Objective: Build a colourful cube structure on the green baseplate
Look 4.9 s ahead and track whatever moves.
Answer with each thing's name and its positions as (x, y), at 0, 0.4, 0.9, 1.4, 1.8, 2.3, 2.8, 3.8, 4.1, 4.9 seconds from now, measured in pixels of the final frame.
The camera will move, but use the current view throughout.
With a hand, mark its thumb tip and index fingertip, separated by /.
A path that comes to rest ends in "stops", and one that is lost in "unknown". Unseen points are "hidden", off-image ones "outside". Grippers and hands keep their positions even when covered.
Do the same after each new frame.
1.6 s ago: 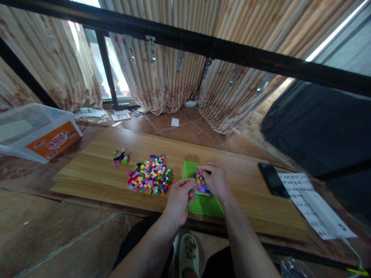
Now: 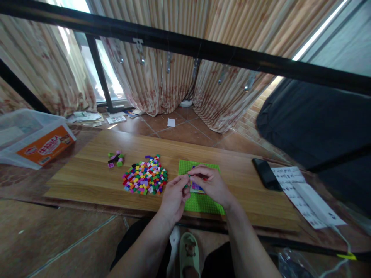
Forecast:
small green brick: hidden hidden hidden hidden hidden hidden (183, 183) hidden hidden (180, 174)
small white brick: hidden hidden hidden hidden hidden (183, 185) (186, 180) hidden hidden (177, 173)
small dark brick: (189, 175) (205, 165) (196, 167) hidden hidden hidden hidden hidden hidden hidden
left hand: (192, 177)/(189, 180) (190, 177)/(190, 179) (190, 177)/(190, 177) (191, 179)/(190, 177) (193, 180)/(192, 179) (183, 174)/(188, 176) (176, 169)/(187, 172) (188, 175)/(188, 178) (187, 175)/(187, 179) (179, 169)/(176, 174)
right hand: (190, 178)/(187, 177) (205, 166)/(203, 166) (199, 167)/(194, 168) (196, 168)/(194, 168) (195, 168)/(194, 169) (203, 163)/(202, 159) (188, 182)/(184, 181) (188, 179)/(185, 182) (188, 179)/(185, 183) (206, 171)/(202, 174)

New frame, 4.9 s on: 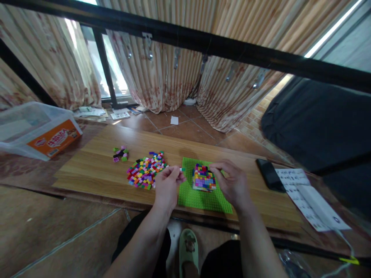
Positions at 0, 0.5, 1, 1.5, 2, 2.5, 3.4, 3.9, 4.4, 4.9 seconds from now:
small green brick: (184, 170) (194, 172) (205, 166) (215, 162) (211, 162) hidden hidden hidden hidden hidden
small white brick: (180, 169) (192, 171) hidden hidden hidden hidden hidden hidden hidden (188, 173)
left hand: (182, 164)/(179, 169) (192, 166)/(192, 174) (192, 169)/(190, 180) (188, 169)/(188, 173) (190, 172)/(189, 175) (190, 173)/(190, 176) (191, 174)/(191, 177) (192, 174)/(192, 178) (196, 177)/(196, 181) (189, 167)/(193, 177)
right hand: (210, 168)/(205, 170) (195, 174)/(190, 174) (190, 176)/(187, 177) (214, 163)/(212, 161) (212, 164)/(209, 162) (205, 163)/(204, 163) (201, 164)/(201, 163) (201, 165)/(199, 165) (201, 165)/(198, 165) (196, 172)/(193, 169)

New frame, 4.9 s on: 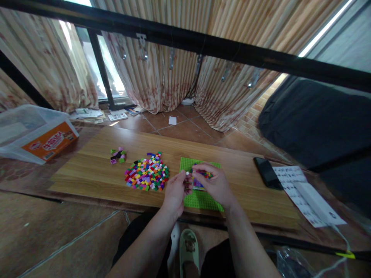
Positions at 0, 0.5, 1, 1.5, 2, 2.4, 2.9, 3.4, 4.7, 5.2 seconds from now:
small white brick: (187, 174) (190, 174) (202, 164) (209, 161) (212, 160) (209, 161) (207, 163) hidden hidden hidden
right hand: (195, 173)/(192, 169) (190, 176)/(187, 178) (202, 167)/(202, 165) (208, 162)/(208, 162) (211, 158)/(211, 162) (213, 159)/(207, 158) (207, 164)/(205, 163) (204, 165)/(200, 156) stops

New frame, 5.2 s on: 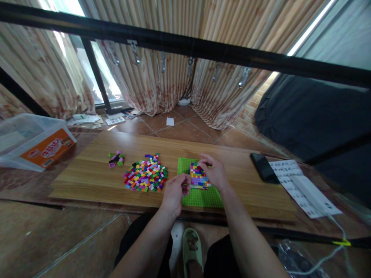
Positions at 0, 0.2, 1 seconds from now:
right hand: (199, 163)/(197, 155) (207, 155)/(205, 151) (188, 178)/(184, 176)

